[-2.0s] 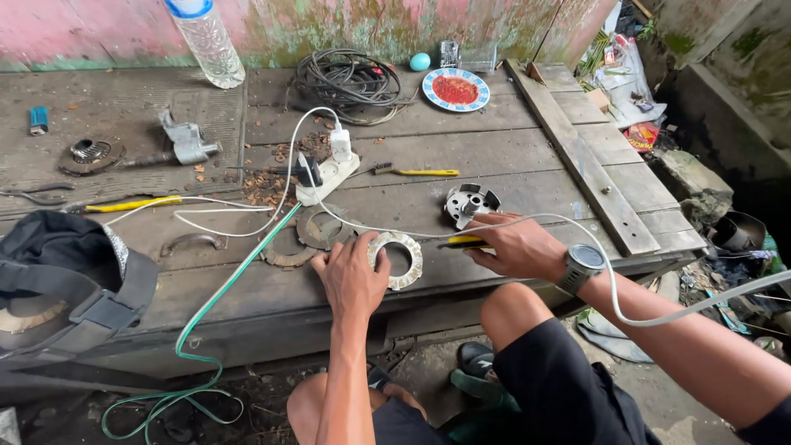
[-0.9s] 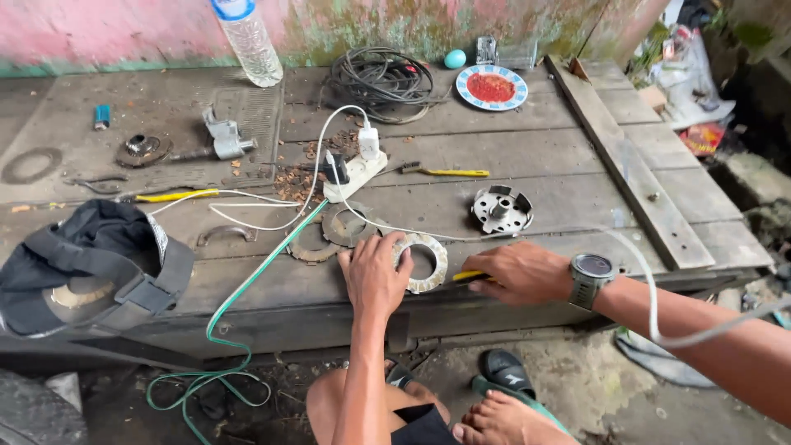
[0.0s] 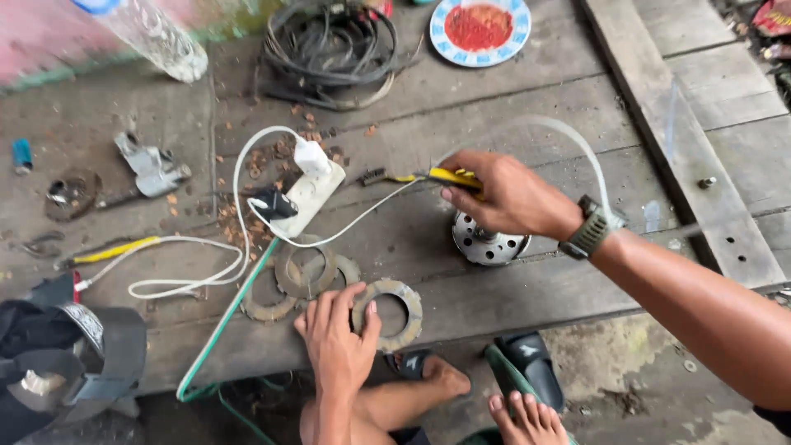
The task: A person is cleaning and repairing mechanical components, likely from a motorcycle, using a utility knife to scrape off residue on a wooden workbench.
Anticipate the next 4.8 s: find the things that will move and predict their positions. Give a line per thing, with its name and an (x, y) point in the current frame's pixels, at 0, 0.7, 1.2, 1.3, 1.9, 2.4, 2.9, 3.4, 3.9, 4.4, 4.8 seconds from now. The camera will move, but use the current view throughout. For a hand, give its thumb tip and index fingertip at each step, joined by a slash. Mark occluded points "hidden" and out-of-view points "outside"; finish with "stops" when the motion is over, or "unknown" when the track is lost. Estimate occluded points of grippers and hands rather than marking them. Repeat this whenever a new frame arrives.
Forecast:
pale clutch friction plate ring: (387, 315) (405, 302) (414, 318) (417, 317) (464, 272) stops
round metal clutch basket: (489, 235) (485, 224) (466, 272) (464, 272) (466, 273) (467, 275) (470, 274) (468, 274) stops
yellow utility knife: (456, 178) (486, 218) (465, 263) (464, 265) (508, 271) (494, 278) (506, 276) (500, 271) (503, 268) (499, 265) (522, 251)
left hand: (370, 305)/(365, 290) (382, 288)/(385, 272) (377, 298)/(386, 284) (381, 296)/(387, 283) (439, 250)/(440, 250) (440, 250)/(436, 252) (439, 251)/(440, 257) (411, 257)/(417, 249) (414, 259)/(417, 249) (418, 263)/(418, 248) (423, 270)/(417, 248)
right hand: (446, 192)/(442, 172) (486, 234)/(495, 215) (463, 276)/(480, 264) (461, 283)/(471, 263) (489, 304)/(481, 250) (471, 323)/(482, 232) (480, 322)/(490, 237) (481, 319)/(482, 231) (486, 314)/(480, 239) (483, 309)/(471, 246) (505, 272)/(489, 227)

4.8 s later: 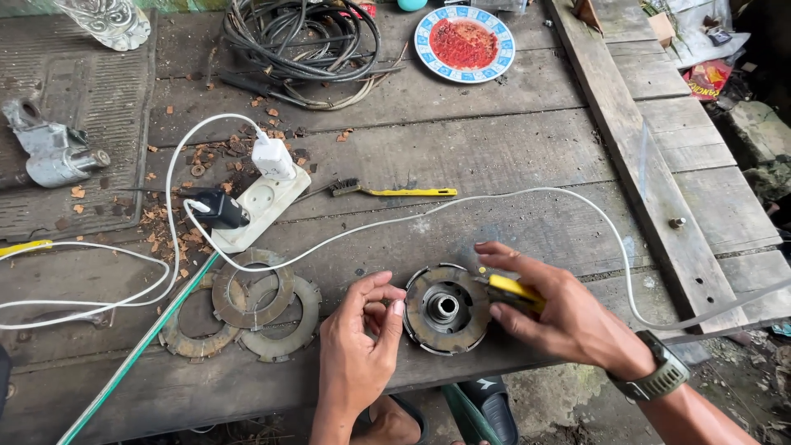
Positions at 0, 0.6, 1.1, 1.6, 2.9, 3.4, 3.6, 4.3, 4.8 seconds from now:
yellow utility knife: (513, 290) (499, 266) (499, 266) (500, 264) (495, 259) (498, 262) (483, 265) (470, 276) (472, 275)
left hand: (399, 306)/(393, 279) (447, 369)/(408, 273) (448, 363)/(404, 276) (451, 361)/(404, 274) (454, 360)/(403, 276) (453, 359)/(405, 275) (451, 359)/(406, 274) (448, 361)/(409, 282) (450, 361)/(418, 284)
right hand: (494, 313)/(476, 260) (471, 282)/(481, 285) (476, 282)/(476, 281) (470, 282)/(480, 282) (466, 277)/(481, 274) (480, 279)/(462, 257) (486, 288)/(452, 244) (485, 301)/(436, 253) (486, 297)/(442, 260)

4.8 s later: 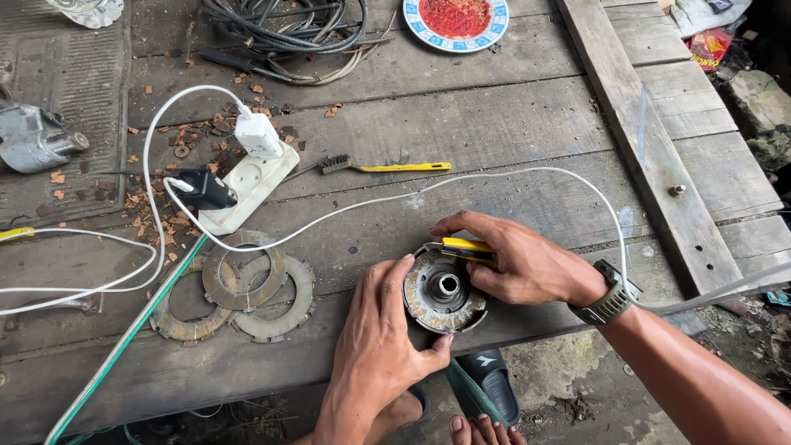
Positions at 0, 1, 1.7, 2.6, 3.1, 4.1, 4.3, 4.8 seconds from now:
pale clutch friction plate ring: (442, 290) (447, 291) (452, 288) (494, 275) (475, 303) (481, 299) stops
round metal clutch basket: (446, 288) (451, 288) (454, 287) (440, 277) (367, 261) stops
yellow utility knife: (466, 248) (480, 237) (477, 222) (539, 217) (521, 254) (530, 338) (533, 333) (533, 324)
left hand: (445, 335)/(411, 258) (456, 334)/(413, 261) (454, 327)/(424, 277) (460, 325)/(425, 307) (424, 322)/(399, 291) (490, 336)/(464, 290) (488, 330)/(462, 289) (488, 327)/(462, 286)
right hand: (480, 270)/(434, 234) (479, 260)/(445, 219) (453, 247)/(443, 236) (516, 238)/(514, 230) (496, 271)/(500, 269) (538, 358)/(536, 346) (540, 350)/(539, 340) (544, 339)/(540, 333)

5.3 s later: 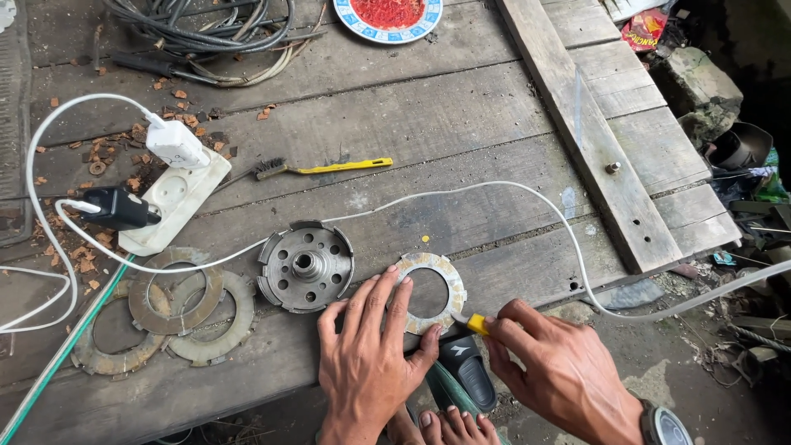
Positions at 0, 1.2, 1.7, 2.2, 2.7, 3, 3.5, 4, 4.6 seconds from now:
yellow utility knife: (478, 324) (479, 308) (476, 324) (479, 308) (479, 313) (482, 301) (477, 319) (482, 299) (476, 315)
right hand: (489, 341)/(489, 333) (491, 324)/(487, 317) (485, 341)/(489, 337) (491, 325)/(492, 321) (490, 327)/(493, 326) (493, 315)/(497, 313) (488, 334)/(496, 334) (492, 313)/(500, 313) (488, 330)/(496, 330)

